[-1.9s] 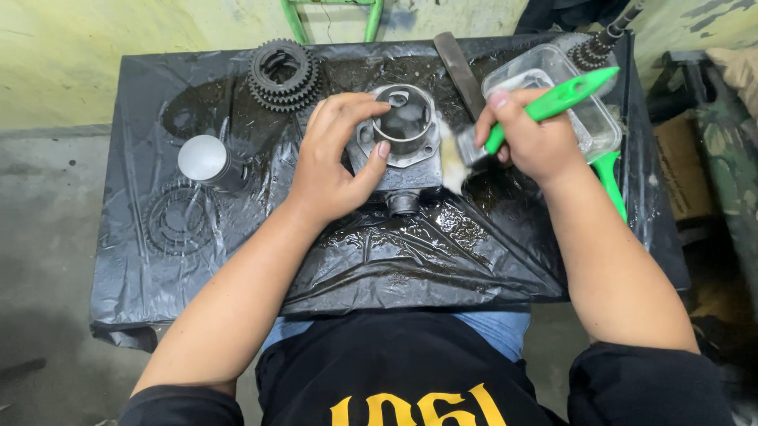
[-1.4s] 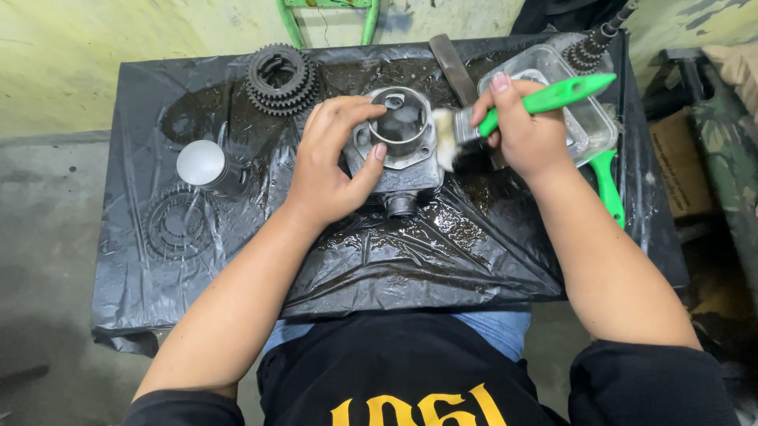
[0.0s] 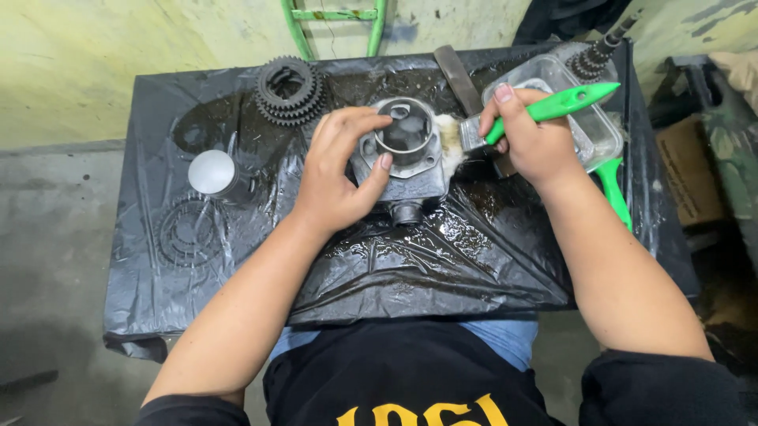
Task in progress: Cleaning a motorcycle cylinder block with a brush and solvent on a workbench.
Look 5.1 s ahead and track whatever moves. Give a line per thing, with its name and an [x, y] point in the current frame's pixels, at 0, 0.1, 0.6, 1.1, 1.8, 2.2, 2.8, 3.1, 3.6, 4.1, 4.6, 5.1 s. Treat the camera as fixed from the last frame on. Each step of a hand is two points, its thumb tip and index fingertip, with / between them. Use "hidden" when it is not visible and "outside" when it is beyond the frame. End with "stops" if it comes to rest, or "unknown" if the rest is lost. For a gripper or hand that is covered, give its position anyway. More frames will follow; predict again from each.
green-handled paintbrush with white bristles: [528, 115] [528, 115] [531, 115] [530, 117] [523, 124] [527, 121] [522, 118] [527, 118] [521, 120] [495, 117] [528, 124] [519, 126]
right hand: [501, 87]/[480, 129] [500, 84]/[477, 122] [505, 86]/[481, 127] [498, 93]/[483, 134] [491, 105]/[482, 147] [490, 103]/[481, 140] [485, 100]/[478, 142] [490, 95]/[482, 140] [486, 100]/[477, 146] [477, 102]/[462, 104] [514, 99]/[479, 136] [533, 85]/[490, 139]

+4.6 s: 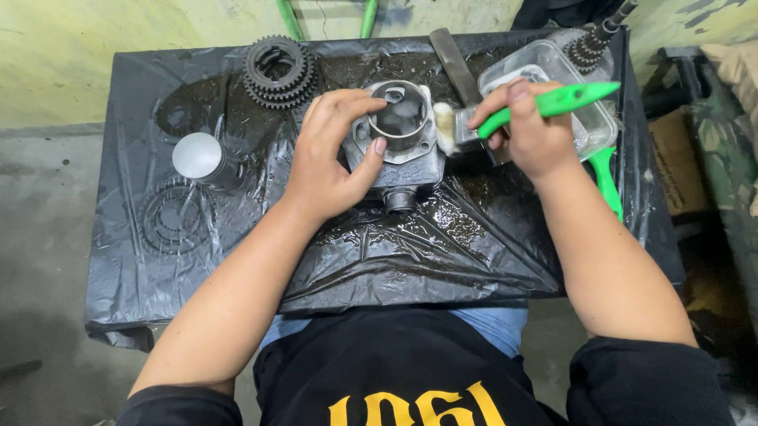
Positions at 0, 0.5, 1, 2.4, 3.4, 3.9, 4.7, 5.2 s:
green-handled paintbrush with white bristles: [526, 109] [517, 112] [521, 83] [512, 102] [501, 85] [503, 80] [497, 89] [501, 92]
left hand: [380, 139]/[381, 107] [380, 141]/[380, 107] [380, 138]/[380, 106] [380, 137]/[377, 92] [381, 139]/[377, 97] stops
right hand: [512, 82]/[476, 121] [532, 69]/[486, 125] [521, 48]/[491, 82] [512, 83]/[484, 83] [507, 83]/[488, 62] [504, 82]/[502, 63] [503, 89]/[487, 81] [506, 85]/[490, 81]

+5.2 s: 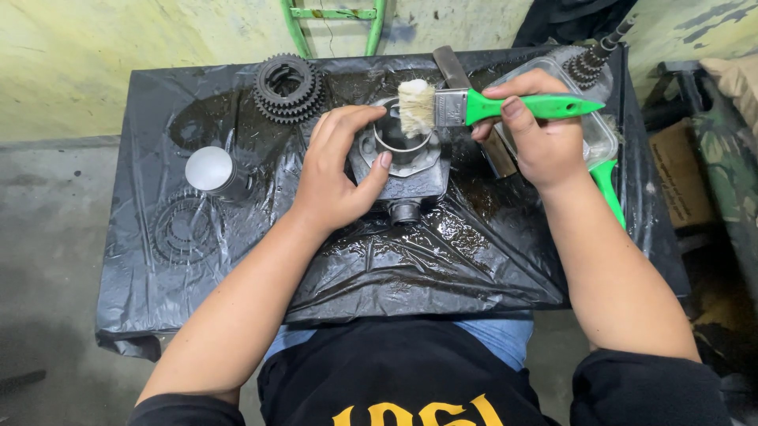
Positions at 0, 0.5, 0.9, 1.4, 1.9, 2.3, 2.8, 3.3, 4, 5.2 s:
green-handled paintbrush with white bristles: [501, 108] [518, 104] [522, 103] [499, 119] [509, 104] [525, 99] [535, 95] [528, 91] [501, 81] [520, 93]
right hand: [505, 101]/[491, 98] [525, 92]/[509, 97] [525, 90]/[512, 92] [530, 101]/[480, 109] [549, 72]/[492, 91] [567, 64]/[510, 88] [568, 64]/[523, 87] [539, 73]/[534, 76] [514, 85]/[518, 67] [537, 70]/[519, 85]

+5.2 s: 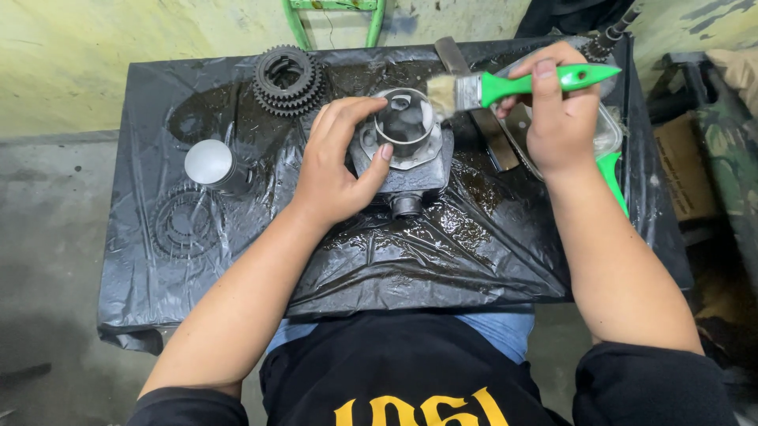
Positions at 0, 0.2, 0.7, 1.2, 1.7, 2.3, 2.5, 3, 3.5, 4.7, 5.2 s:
green-handled paintbrush with white bristles: [522, 84] [532, 98] [528, 102] [526, 99] [524, 116] [511, 96] [523, 99] [521, 109] [522, 87] [528, 95] [520, 111]
right hand: [539, 60]/[521, 75] [553, 56]/[526, 93] [532, 64]/[519, 98] [526, 66]/[515, 93] [521, 84]/[512, 117] [508, 75]/[497, 96] [526, 71]/[507, 103] [527, 67]/[512, 109] [529, 57]/[520, 86] [546, 63]/[516, 99] [539, 59]/[515, 111]

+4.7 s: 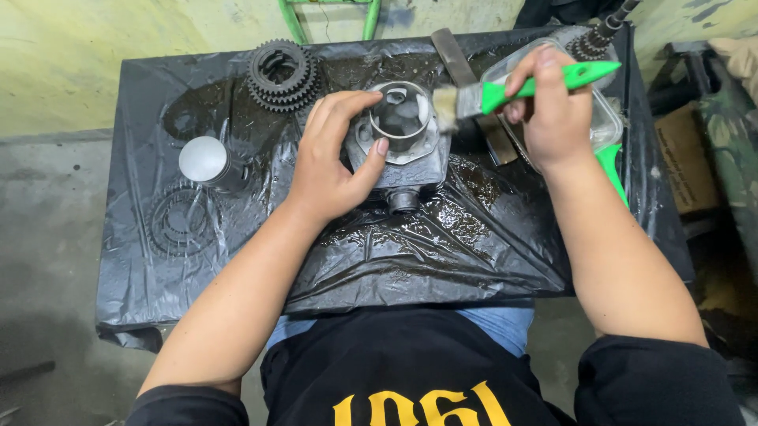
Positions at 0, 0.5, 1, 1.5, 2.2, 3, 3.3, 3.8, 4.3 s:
green-handled paintbrush with white bristles: [526, 88] [517, 103] [525, 96] [522, 106] [529, 110] [523, 109] [529, 100] [525, 96] [523, 105]
right hand: [544, 54]/[514, 91] [536, 50]/[512, 104] [536, 72]/[509, 103] [534, 83]/[500, 115] [561, 68]/[513, 123] [528, 71]/[513, 120] [525, 65]/[513, 111] [527, 61]/[504, 103] [525, 62]/[514, 115]

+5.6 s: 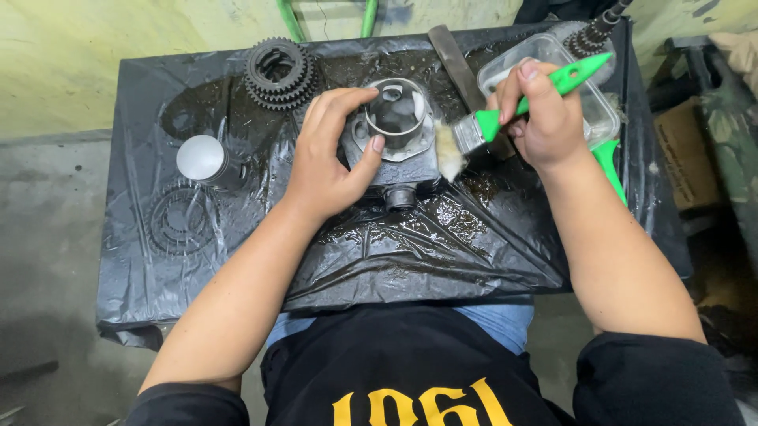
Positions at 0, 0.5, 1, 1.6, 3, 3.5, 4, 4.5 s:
green-handled paintbrush with white bristles: [523, 104] [518, 98] [518, 86] [524, 96] [495, 82] [521, 98] [516, 110] [522, 87]
right hand: [522, 68]/[507, 119] [539, 43]/[508, 105] [531, 53]/[498, 91] [548, 52]/[507, 105] [498, 63]/[484, 86] [531, 63]/[504, 102] [525, 61]/[506, 116] [532, 42]/[509, 89]

